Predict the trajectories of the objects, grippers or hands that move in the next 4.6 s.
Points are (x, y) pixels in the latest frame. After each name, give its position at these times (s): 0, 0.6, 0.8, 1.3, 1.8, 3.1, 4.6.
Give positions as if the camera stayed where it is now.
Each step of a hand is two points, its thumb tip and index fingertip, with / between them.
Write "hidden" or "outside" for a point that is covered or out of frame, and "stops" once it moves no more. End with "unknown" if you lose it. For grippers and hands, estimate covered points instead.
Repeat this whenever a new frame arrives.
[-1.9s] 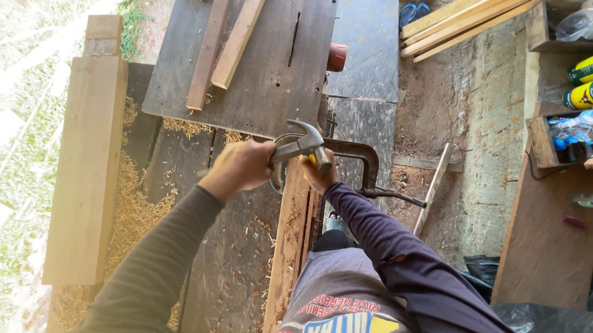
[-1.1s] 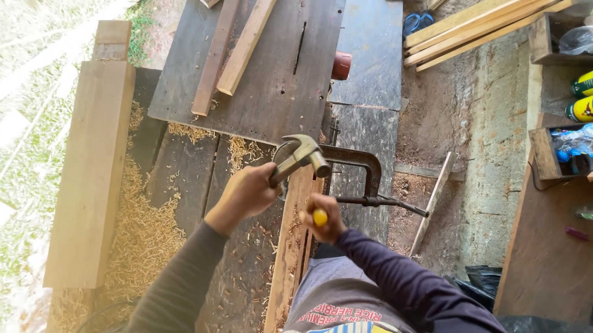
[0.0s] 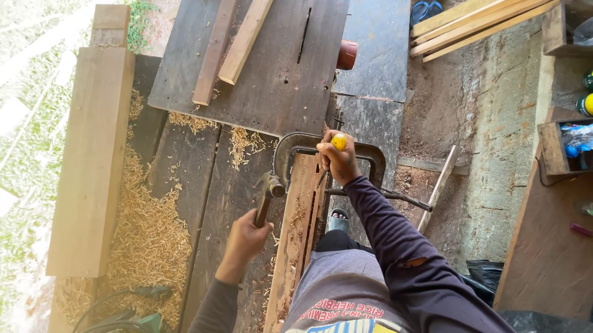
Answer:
metal claw hammer: (266, 203) (275, 211) (277, 211) (280, 198) (298, 142) (305, 147) (303, 140)
left hand: (271, 223)/(264, 226) (277, 234)/(271, 229) (277, 234)/(272, 230) (281, 220)/(275, 219) (290, 159)/(281, 157) (286, 158)/(283, 157) (286, 146)/(283, 145)
right hand: (321, 144)/(327, 152) (318, 146)/(324, 154) (318, 147)/(323, 154) (318, 148)/(323, 155) (317, 155)/(318, 153) (316, 158)/(316, 156) (314, 155)/(317, 159)

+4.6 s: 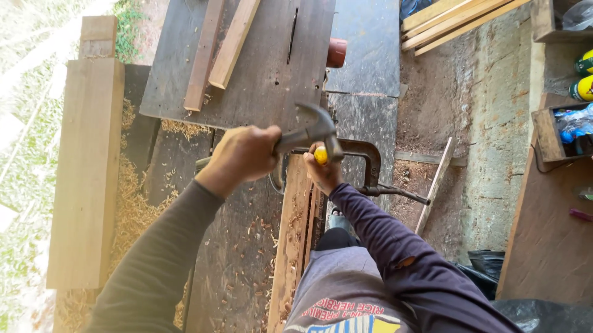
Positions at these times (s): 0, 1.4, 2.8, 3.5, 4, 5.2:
metal claw hammer: (293, 140) (296, 143) (253, 204) (259, 236) (263, 226) (303, 141)
yellow-handled chisel: (321, 159) (325, 155) (336, 150) (332, 148) (331, 150) (328, 151)
left hand: (276, 146)/(273, 146) (279, 151)/(277, 150) (258, 228)/(251, 229) (263, 256)/(259, 257) (267, 248)/(260, 251) (292, 152)/(286, 151)
right hand: (307, 153)/(310, 157) (310, 151)/(312, 154) (324, 139)/(329, 146) (320, 137)/(324, 144) (319, 139)/(323, 146) (314, 146)/(316, 148)

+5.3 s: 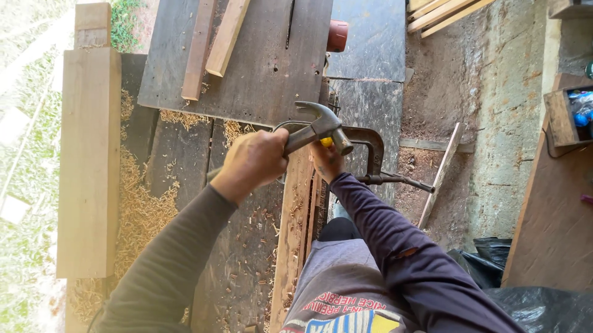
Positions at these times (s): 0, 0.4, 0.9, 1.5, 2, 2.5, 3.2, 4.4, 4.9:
metal claw hammer: (299, 138) (293, 127) (284, 141) (266, 179) (267, 184) (277, 177) (281, 177) (285, 177) (292, 138)
yellow-handled chisel: (325, 145) (323, 147) (324, 169) (328, 147) (327, 147) (327, 147) (329, 148) (329, 148) (322, 146)
left hand: (284, 147)/(280, 148) (286, 143)/(279, 138) (276, 157)/(267, 154) (268, 200)/(256, 203) (271, 203)/(259, 206) (277, 197)/(266, 199) (280, 196)/(271, 197) (281, 196)/(273, 196) (283, 151)/(277, 151)
right hand: (312, 142)/(313, 143) (308, 144)/(313, 149) (312, 160)/(316, 164) (314, 139)/(318, 145) (312, 138)/(317, 144) (313, 139)/(318, 145) (315, 140)/(320, 147) (315, 141)/(319, 147) (309, 143)/(310, 140)

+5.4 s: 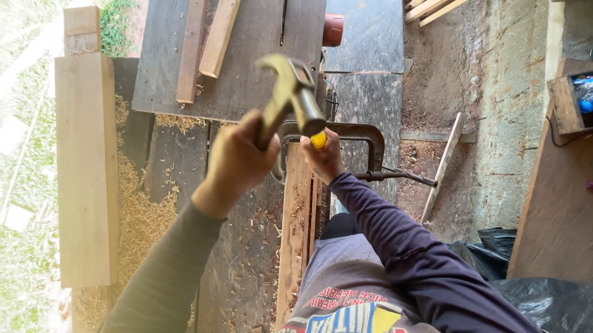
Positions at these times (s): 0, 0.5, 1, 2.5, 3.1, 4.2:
metal claw hammer: (276, 111) (273, 96) (273, 99) (286, 126) (273, 173) (258, 218)
yellow-handled chisel: (319, 144) (319, 146) (319, 145) (319, 145) (318, 180) (322, 133)
left hand: (275, 139)/(262, 141) (273, 134)/(262, 131) (269, 135)/(261, 132) (274, 150)/(270, 149) (268, 196)/(261, 192) (262, 241)/(257, 240)
right hand: (303, 141)/(303, 140) (304, 143)/(309, 146) (305, 143)/(308, 145) (306, 145)/(309, 145) (304, 175)/(309, 178) (308, 125)/(315, 131)

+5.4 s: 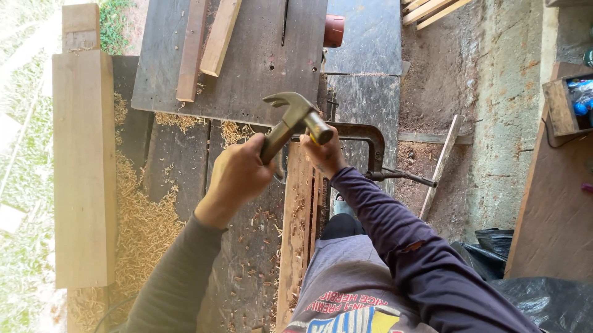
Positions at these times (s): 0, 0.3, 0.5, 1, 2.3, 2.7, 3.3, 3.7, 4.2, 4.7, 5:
metal claw hammer: (278, 137) (289, 154) (289, 155) (283, 157) (280, 159) (276, 163) (281, 164) (292, 144) (290, 134) (282, 123) (285, 135)
yellow-handled chisel: (317, 142) (332, 131) (329, 131) (321, 131) (319, 139) (326, 139) (321, 136) (322, 144) stops
left hand: (270, 157)/(264, 157) (279, 170)/(274, 168) (280, 173)/(275, 170) (279, 178)/(272, 174) (276, 178)/(269, 175) (272, 184)/(262, 182) (276, 182)/(269, 178) (279, 161)/(275, 159) (279, 151)/(272, 148) (277, 146)/(268, 143) (273, 153)/(268, 151)
right hand: (305, 140)/(303, 134) (311, 131)/(316, 132) (315, 127)/(316, 131) (303, 132)/(310, 133) (306, 135)/(309, 139) (314, 134)/(316, 141) (304, 131)/(308, 134) (309, 143)/(310, 142) stops

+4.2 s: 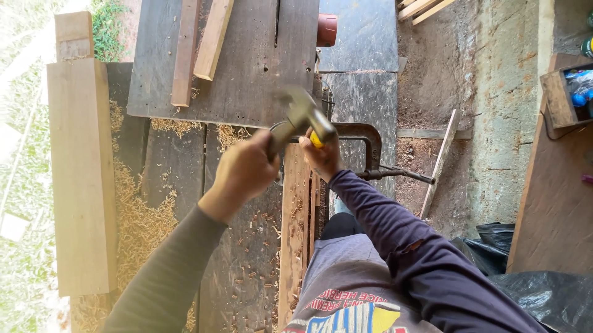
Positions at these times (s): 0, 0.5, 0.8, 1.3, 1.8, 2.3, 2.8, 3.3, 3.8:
metal claw hammer: (283, 134) (274, 123) (278, 135) (282, 130) (286, 132) (288, 145) (285, 162) (269, 204) (266, 209)
yellow-handled chisel: (317, 142) (316, 146) (316, 147) (317, 147) (318, 148) (317, 148) (319, 187) (318, 150) (320, 130)
left hand: (272, 151)/(265, 148) (270, 146)/(261, 144) (267, 153)/(262, 152) (269, 149)/(263, 148) (276, 154)/(269, 150) (267, 159)/(267, 156) (274, 179)/(270, 179) (270, 228)/(264, 223) (267, 233)/(263, 230)
right hand: (304, 140)/(304, 141) (300, 143)/(301, 144) (302, 143)/(303, 142) (304, 145)/(306, 146) (304, 147)/(308, 149) (304, 150)/(307, 151) (308, 183)/(301, 179) (305, 146)/(307, 146) (302, 120)/(311, 125)

